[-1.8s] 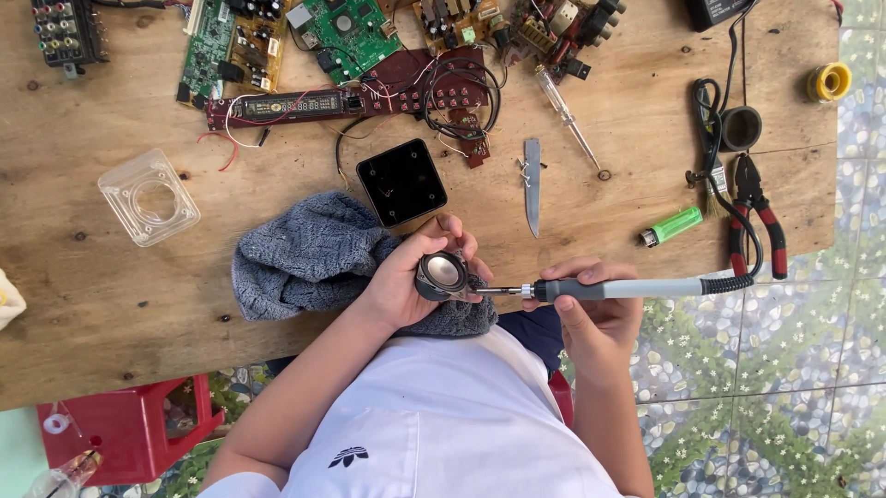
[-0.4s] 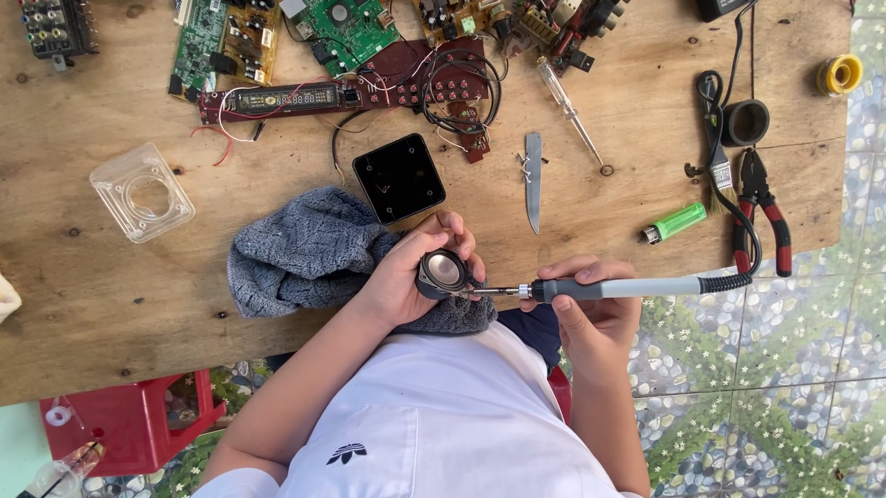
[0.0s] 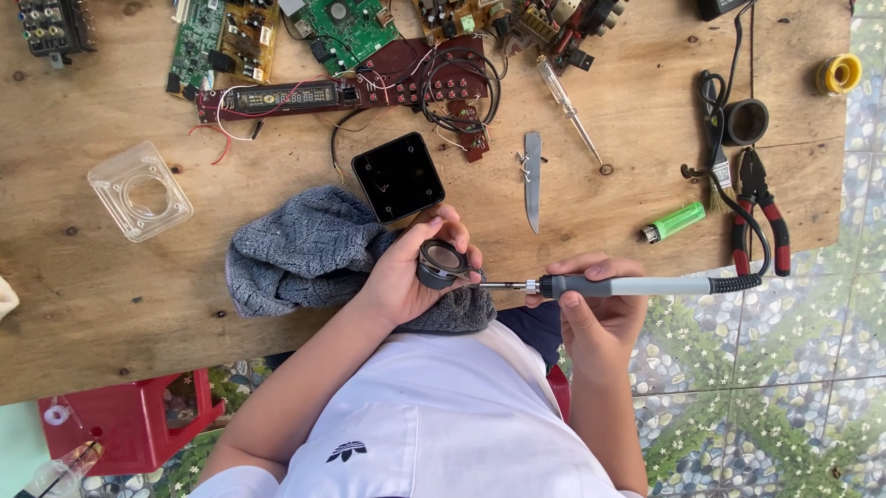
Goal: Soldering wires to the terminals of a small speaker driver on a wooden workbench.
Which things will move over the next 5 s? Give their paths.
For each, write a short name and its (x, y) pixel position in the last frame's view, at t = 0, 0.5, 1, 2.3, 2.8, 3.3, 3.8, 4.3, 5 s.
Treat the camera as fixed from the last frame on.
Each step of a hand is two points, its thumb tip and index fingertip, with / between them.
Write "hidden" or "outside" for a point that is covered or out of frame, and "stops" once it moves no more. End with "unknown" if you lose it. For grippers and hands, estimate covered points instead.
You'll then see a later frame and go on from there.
small round speaker driver: (442, 263) (455, 244) (458, 244) (464, 233) (462, 220) (464, 221) (459, 221) (495, 258) (502, 265)
grey soldering iron: (620, 286) (631, 280) (623, 279) (625, 264) (613, 281) (596, 287) (634, 297) (616, 285) (648, 294)
left hand: (442, 224)/(455, 221) (436, 203)/(460, 194) (437, 204)/(464, 199) (473, 257)/(475, 198) (459, 223)/(479, 197) (451, 214)/(475, 210) (470, 236)/(478, 218) (502, 288)/(501, 265) (497, 289)/(504, 270)
right hand: (566, 289)/(596, 280) (585, 273)/(615, 272) (575, 270)/(602, 267) (578, 254)/(606, 253) (567, 268)/(592, 268) (550, 277)/(577, 272) (590, 289)/(618, 284) (551, 273)/(587, 269) (589, 280)/(622, 275)

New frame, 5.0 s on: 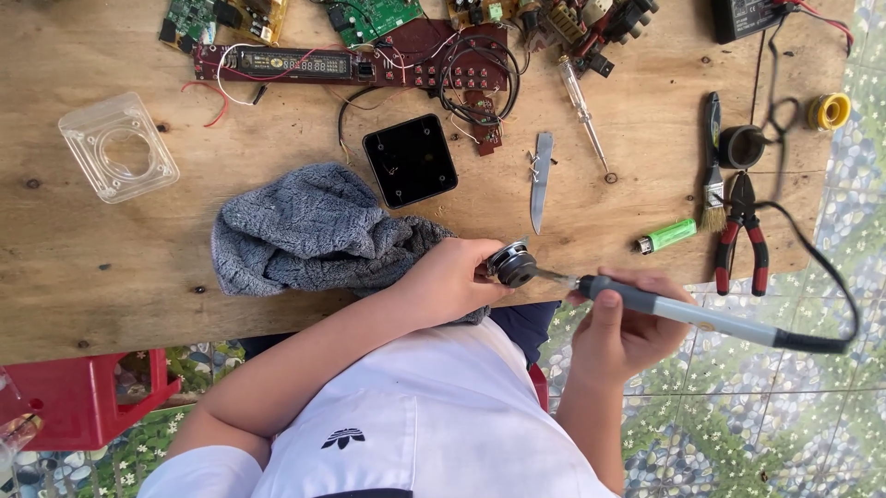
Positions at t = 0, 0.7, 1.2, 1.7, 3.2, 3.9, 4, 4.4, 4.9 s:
small round speaker driver: (511, 264) (511, 265) (511, 262) (508, 239) (500, 248) (502, 250) (501, 250) (498, 251) (498, 244)
grey soldering iron: (667, 307) (643, 285) (662, 280) (667, 293) (682, 313) (677, 308) (680, 308) (658, 299) (663, 298)
left hand: (504, 288)/(512, 269) (505, 290)/(513, 270) (502, 286)/(514, 262) (508, 269)/(519, 224) (501, 245)/(493, 222) (501, 266)/(503, 224) (500, 265)/(500, 225) (498, 265)/(493, 228) (496, 252)/(491, 223)
right hand: (611, 289)/(640, 286) (570, 267)/(602, 266) (605, 259)/(633, 261) (615, 272)/(641, 274) (639, 295)/(660, 293) (625, 281)/(649, 284) (631, 283)/(654, 284) (605, 268)/(631, 275) (617, 271)/(636, 278)

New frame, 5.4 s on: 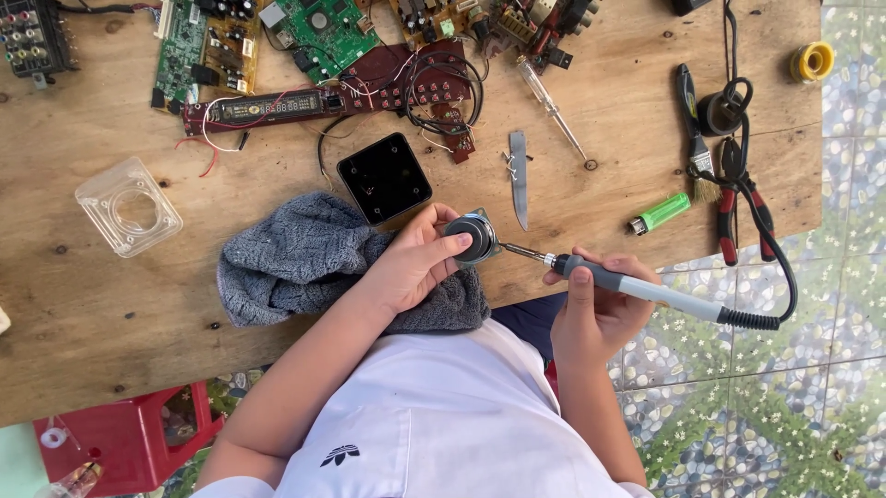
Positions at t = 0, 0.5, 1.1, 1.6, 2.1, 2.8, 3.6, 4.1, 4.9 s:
grey soldering iron: (634, 286) (594, 292) (624, 292) (649, 290) (632, 271) (634, 265) (623, 271) (622, 269) (620, 290)
left hand: (470, 236)/(461, 222) (474, 240)/(455, 224) (477, 246)/(486, 213) (479, 250)/(463, 226) (483, 252)/(488, 214) (477, 242)/(481, 204) (478, 242)/(478, 205) (478, 241)/(477, 206) (471, 234)/(456, 209)
right hand: (582, 264)/(607, 271) (544, 280)/(568, 281) (575, 275)/(597, 278) (595, 269)/(621, 273) (579, 248)/(607, 253) (590, 246)/(611, 247) (582, 252)/(604, 252) (588, 251)/(609, 252) (589, 273)/(607, 274)

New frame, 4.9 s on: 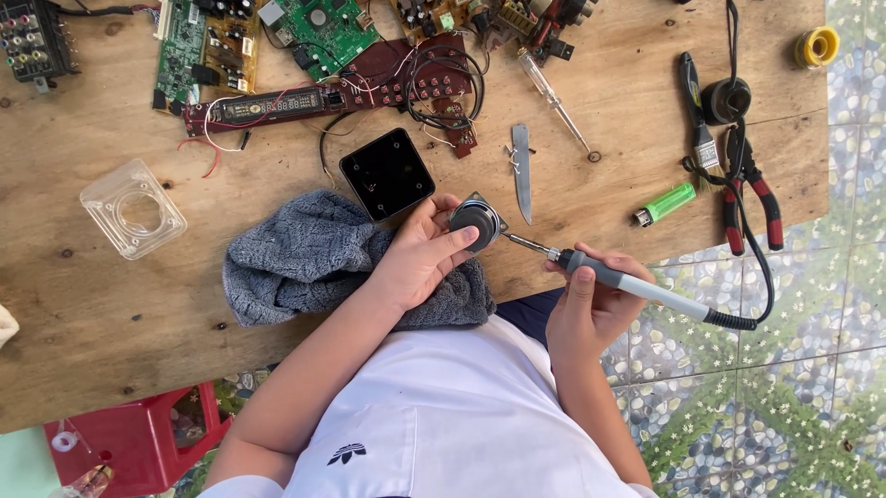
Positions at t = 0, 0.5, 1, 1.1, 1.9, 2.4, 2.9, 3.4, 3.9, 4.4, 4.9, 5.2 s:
grey soldering iron: (627, 282) (594, 287) (631, 282) (645, 278) (609, 285) (602, 279) (619, 274) (611, 275) (627, 273) (571, 277) (571, 277) (562, 279)
left hand: (475, 230)/(459, 205) (481, 232)/(478, 198) (479, 227)/(473, 201) (480, 228)/(480, 201) (480, 226)/(482, 200) (481, 218)/(467, 205) (479, 218)/(467, 206) (478, 216)/(466, 202) (466, 209)/(463, 194) (458, 211)/(456, 203) stops
right hand: (595, 266)/(613, 267) (555, 274)/(576, 274) (592, 270)/(612, 267) (605, 264)/(627, 262) (558, 274)/(585, 275) (548, 269)/(575, 264) (563, 261)/(590, 256) (562, 265)/(589, 261) (581, 262)/(604, 258) (523, 263)/(548, 261) (524, 266)/(548, 263) (516, 267)/(538, 264)

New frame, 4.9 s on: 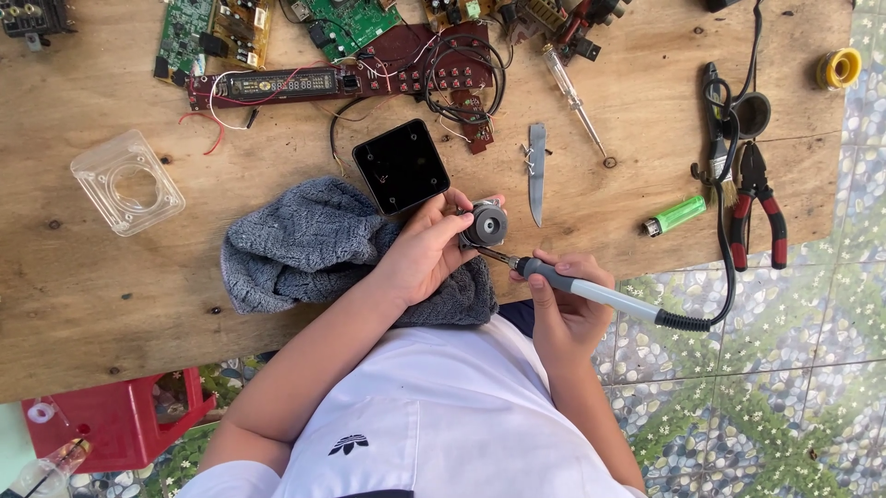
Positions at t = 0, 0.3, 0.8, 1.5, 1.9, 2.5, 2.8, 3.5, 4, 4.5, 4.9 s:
small round speaker driver: (485, 224) (485, 224) (486, 224) (484, 223) (484, 224) (485, 225) (485, 226) (483, 225) (482, 227) (459, 235) (469, 243)
grey soldering iron: (586, 289) (576, 290) (577, 293) (576, 297) (586, 303) (645, 296) (640, 293) (656, 287) (665, 281) (630, 285) (620, 288)
left hand: (473, 215)/(468, 206) (474, 213)/(469, 204) (476, 217)/(469, 208) (474, 216)/(465, 208) (475, 215)/(468, 206) (469, 219)/(482, 183) (475, 223)/(489, 185) (481, 225)/(489, 186) (476, 222)/(488, 188) (455, 200)/(479, 211) (450, 203)/(485, 224)
right hand: (538, 274)/(563, 273) (529, 274)/(552, 272) (531, 276)/(553, 274) (532, 277)/(556, 279) (541, 283)/(565, 285) (604, 272)/(626, 276) (590, 269)/(615, 272) (612, 271)/(637, 271) (634, 272)/(652, 267) (593, 278)/(616, 270) (576, 283)/(602, 271)

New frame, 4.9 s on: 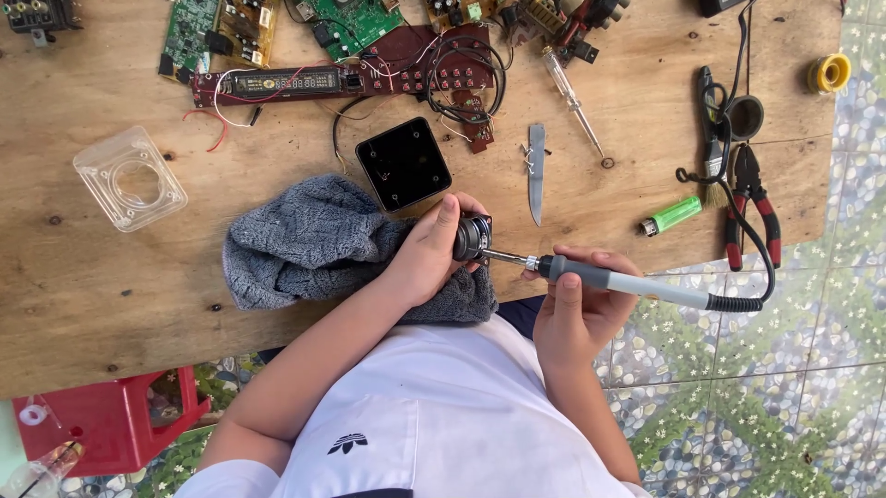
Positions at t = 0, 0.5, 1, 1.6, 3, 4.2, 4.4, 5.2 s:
small round speaker driver: (471, 238) (473, 239) (470, 237) (470, 237) (479, 263) (488, 243) (492, 243) (497, 244)
grey soldering iron: (620, 281) (619, 275) (640, 274) (631, 275) (621, 285) (665, 287) (668, 298) (665, 299)
left hand: (452, 198)/(486, 219) (461, 198)/(489, 218) (460, 196)/(487, 214) (461, 198)/(487, 217) (458, 249)/(475, 229) (494, 264)/(497, 195) (501, 270)/(504, 214) (495, 267)/(501, 218)
right hand: (577, 275)/(602, 265) (578, 265)/(601, 260) (597, 265)/(619, 259) (579, 261)/(603, 259) (564, 271)/(591, 266) (623, 271)/(644, 267) (632, 288)/(652, 280) (626, 291)/(648, 281)

